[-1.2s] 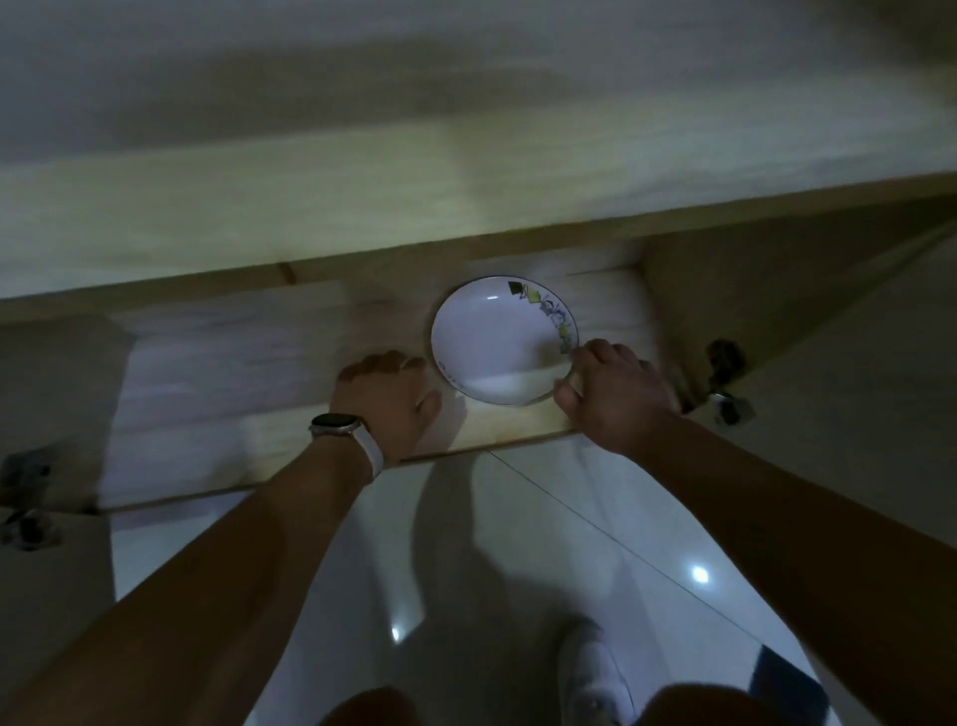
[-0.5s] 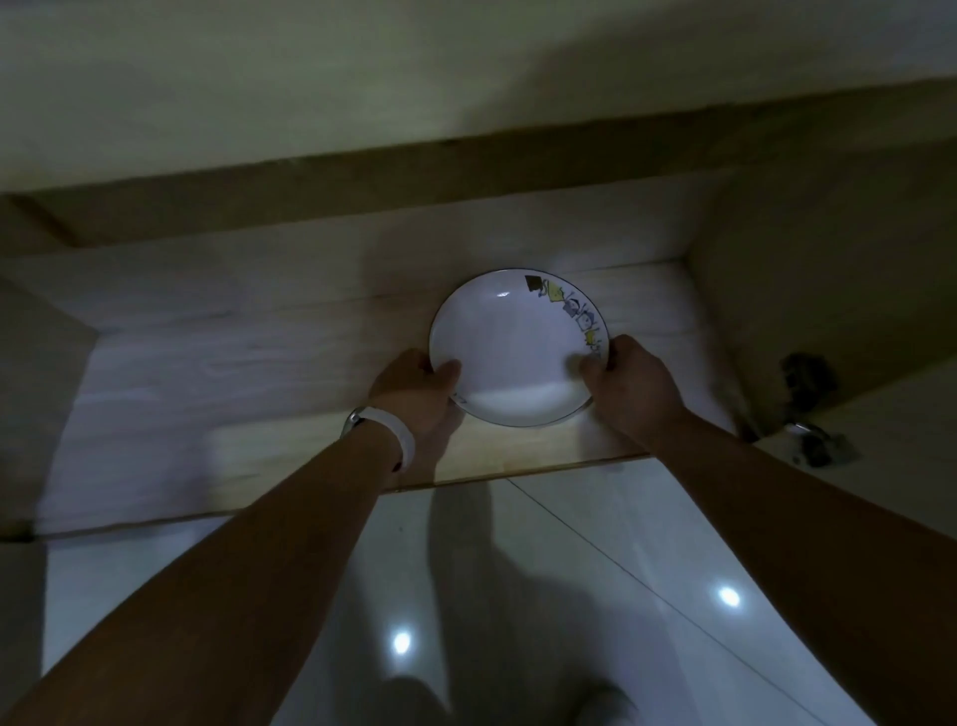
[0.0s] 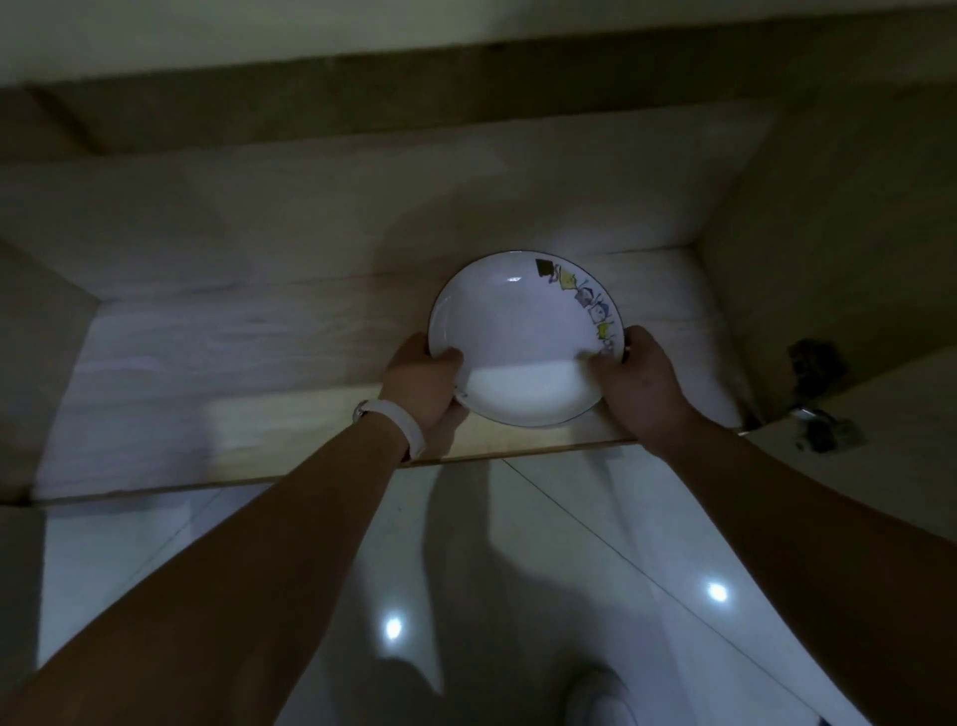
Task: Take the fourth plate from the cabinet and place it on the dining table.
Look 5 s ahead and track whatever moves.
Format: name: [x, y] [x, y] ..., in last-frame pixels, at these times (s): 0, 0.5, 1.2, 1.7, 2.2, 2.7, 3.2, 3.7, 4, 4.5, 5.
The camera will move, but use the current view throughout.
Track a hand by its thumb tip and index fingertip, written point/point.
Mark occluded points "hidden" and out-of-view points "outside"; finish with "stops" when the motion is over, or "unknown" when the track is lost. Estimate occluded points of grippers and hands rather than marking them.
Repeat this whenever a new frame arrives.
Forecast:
white plate with cartoon rim: [526, 338] [516, 394] hidden hidden hidden hidden hidden hidden hidden hidden hidden
left hand: [458, 355]/[462, 353] [433, 421]/[444, 398] outside unknown
right hand: [584, 349]/[596, 340] [591, 422]/[581, 401] outside/[816, 685] unknown

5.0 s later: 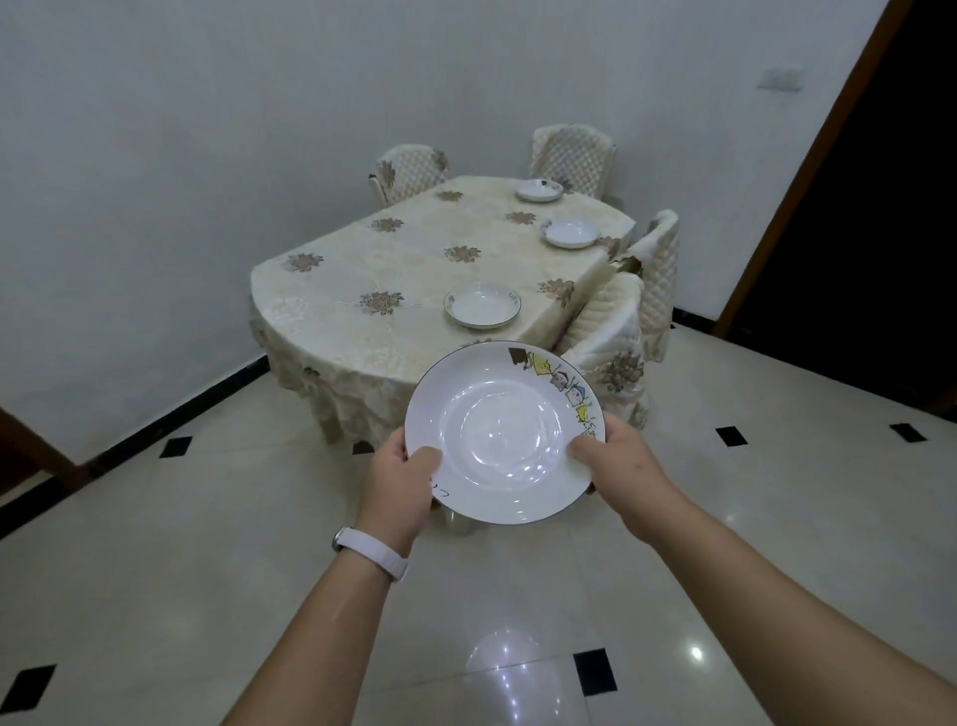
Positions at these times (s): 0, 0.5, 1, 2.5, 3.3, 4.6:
white plate with cartoon rim: [505, 431] [442, 360] [361, 273] [276, 227] [338, 241] [346, 300]
left hand: [436, 458]/[446, 447] [390, 381]/[399, 370] [321, 290]/[327, 284] [242, 233]/[247, 230] [315, 241]/[323, 234] [330, 289]/[333, 288]
right hand: [579, 451]/[557, 435] [496, 370]/[477, 358] [407, 274]/[395, 268] [306, 235]/[300, 226] [351, 252]/[356, 247] [352, 311]/[363, 318]

